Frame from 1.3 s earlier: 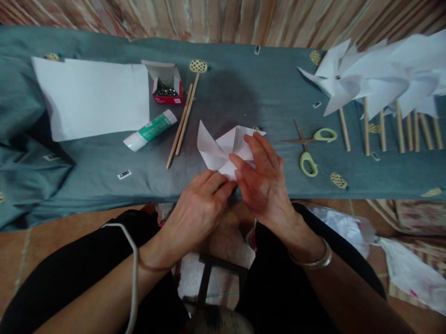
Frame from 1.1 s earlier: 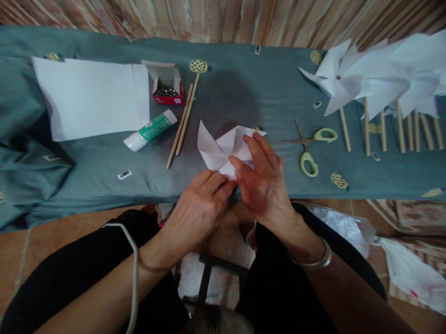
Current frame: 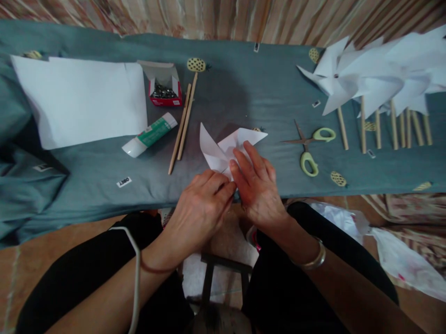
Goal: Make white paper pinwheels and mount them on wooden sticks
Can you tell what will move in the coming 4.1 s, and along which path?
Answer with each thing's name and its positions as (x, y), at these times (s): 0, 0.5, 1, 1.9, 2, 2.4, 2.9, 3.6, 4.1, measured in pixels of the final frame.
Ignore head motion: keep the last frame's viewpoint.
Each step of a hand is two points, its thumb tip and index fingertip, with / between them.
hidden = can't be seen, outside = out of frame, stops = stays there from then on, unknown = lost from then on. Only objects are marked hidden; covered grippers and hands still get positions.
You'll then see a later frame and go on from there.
white paper pinwheel without a stick: (229, 161) (231, 162) (234, 164) (229, 162) (228, 161) (227, 163) (234, 156) (236, 162) (244, 158)
left hand: (232, 195)/(237, 189) (228, 196)/(233, 189) (224, 201)/(232, 191) (214, 193)/(220, 187) (213, 192)/(219, 185) (209, 183)/(218, 176) (216, 167)/(226, 162) (223, 182)/(235, 177) (201, 164)/(204, 158)
right hand: (236, 182)/(220, 157) (250, 174)/(230, 164) (274, 168)/(251, 148) (243, 179)/(227, 163) (242, 178)/(225, 163) (238, 176)/(223, 164) (258, 176)/(234, 153) (252, 181)/(245, 169) (270, 165)/(264, 164)

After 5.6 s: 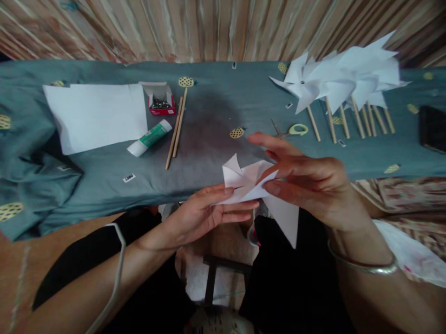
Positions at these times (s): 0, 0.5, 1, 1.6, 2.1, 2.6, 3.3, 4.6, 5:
white paper pinwheel without a stick: (254, 186) (255, 198) (243, 194) (230, 165) (230, 163) (232, 164) (232, 163) (235, 173) (239, 171)
left hand: (237, 191)/(252, 183) (229, 196)/(254, 202) (245, 199)/(249, 192) (233, 172)/(229, 158) (232, 167)/(226, 158) (233, 167)/(227, 158) (234, 166)/(228, 156) (240, 177)/(231, 167) (241, 183)/(236, 177)
right hand: (263, 188)/(259, 190) (277, 228)/(266, 240) (269, 231)/(251, 235) (244, 178)/(237, 178) (240, 169)/(238, 172) (237, 168)/(240, 174) (237, 168)/(238, 174) (234, 177)/(244, 178) (235, 175)/(240, 167)

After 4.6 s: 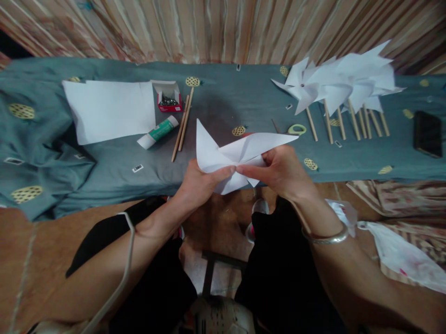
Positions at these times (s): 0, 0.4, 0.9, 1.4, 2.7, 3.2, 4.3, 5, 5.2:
left hand: (240, 168)/(232, 161) (240, 173)/(236, 169) (239, 167)/(234, 162) (236, 164)/(231, 162) (236, 162)/(226, 155) (243, 175)/(236, 166) (239, 166)/(233, 159) stops
right hand: (235, 169)/(244, 170) (236, 166)/(240, 160) (234, 168)/(240, 166) (235, 164)/(236, 162) (232, 168)/(244, 176) (240, 162)/(241, 157) (237, 162)/(239, 156) (236, 161)/(238, 151) (237, 160)/(238, 151)

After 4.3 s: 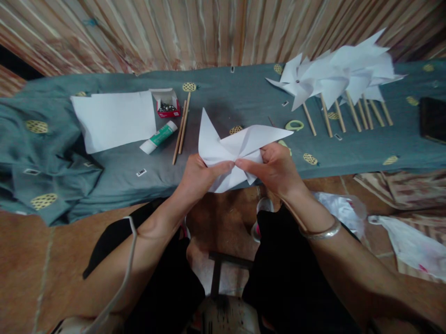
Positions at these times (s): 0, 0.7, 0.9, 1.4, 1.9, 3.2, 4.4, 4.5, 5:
white paper pinwheel without a stick: (235, 161) (234, 160) (233, 159) (225, 155) (158, 116) (52, 90) (203, 117) (202, 117) (208, 118)
left hand: (236, 164)/(230, 158) (235, 164)/(229, 159) (236, 163)/(231, 158) (229, 157)/(227, 155) (160, 119)/(159, 120) (56, 93)/(50, 87) (206, 120)/(201, 118) (205, 120)/(199, 119) (209, 123)/(203, 121)
right hand: (234, 161)/(236, 155) (233, 160)/(235, 150) (233, 159)/(235, 150) (223, 156)/(228, 152) (236, 121)/(235, 123) (164, 105)/(161, 110) (245, 131)/(242, 136) (245, 131)/(242, 133) (241, 136)/(238, 138)

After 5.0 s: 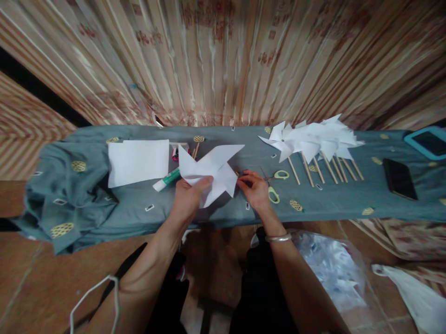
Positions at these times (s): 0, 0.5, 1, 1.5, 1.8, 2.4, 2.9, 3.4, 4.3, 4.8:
white paper pinwheel without a stick: (213, 173) (218, 174) (235, 188) (235, 193) stops
small metal thumbtack: (238, 179) (239, 185) (242, 194) (240, 197) (239, 196) (238, 196) stops
left hand: (213, 178)/(209, 173) (220, 176)/(216, 173) (238, 190)/(236, 185) (240, 195)/(237, 187) (241, 195)/(237, 187) (240, 196)/(235, 187) stops
right hand: (238, 181)/(236, 182) (250, 180)/(250, 182) (245, 195)/(244, 196) (243, 198)/(242, 199) (243, 197)/(241, 199) (241, 197)/(240, 198) (240, 197)/(239, 200) (239, 196)/(241, 194) (237, 196)/(253, 177) (237, 197)/(249, 174)

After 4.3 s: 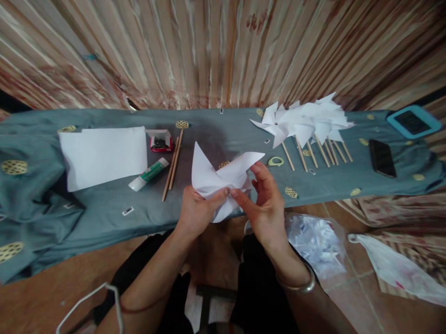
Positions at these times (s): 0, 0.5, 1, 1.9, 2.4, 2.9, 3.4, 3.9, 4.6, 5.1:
left hand: (233, 188)/(228, 181) (232, 191)/(227, 182) (230, 193)/(227, 187) (226, 194)/(227, 193) (222, 194)/(222, 194) (223, 192)/(224, 195) (225, 192)/(227, 194) (226, 192)/(231, 188) (223, 192)/(228, 190) (223, 191)/(226, 190)
right hand: (232, 191)/(249, 167) (232, 192)/(245, 164) (231, 194)/(246, 165) (229, 194)/(239, 172) (226, 195)/(237, 173) (226, 195)/(236, 174) (226, 193)/(237, 174) (227, 193)/(233, 177) stops

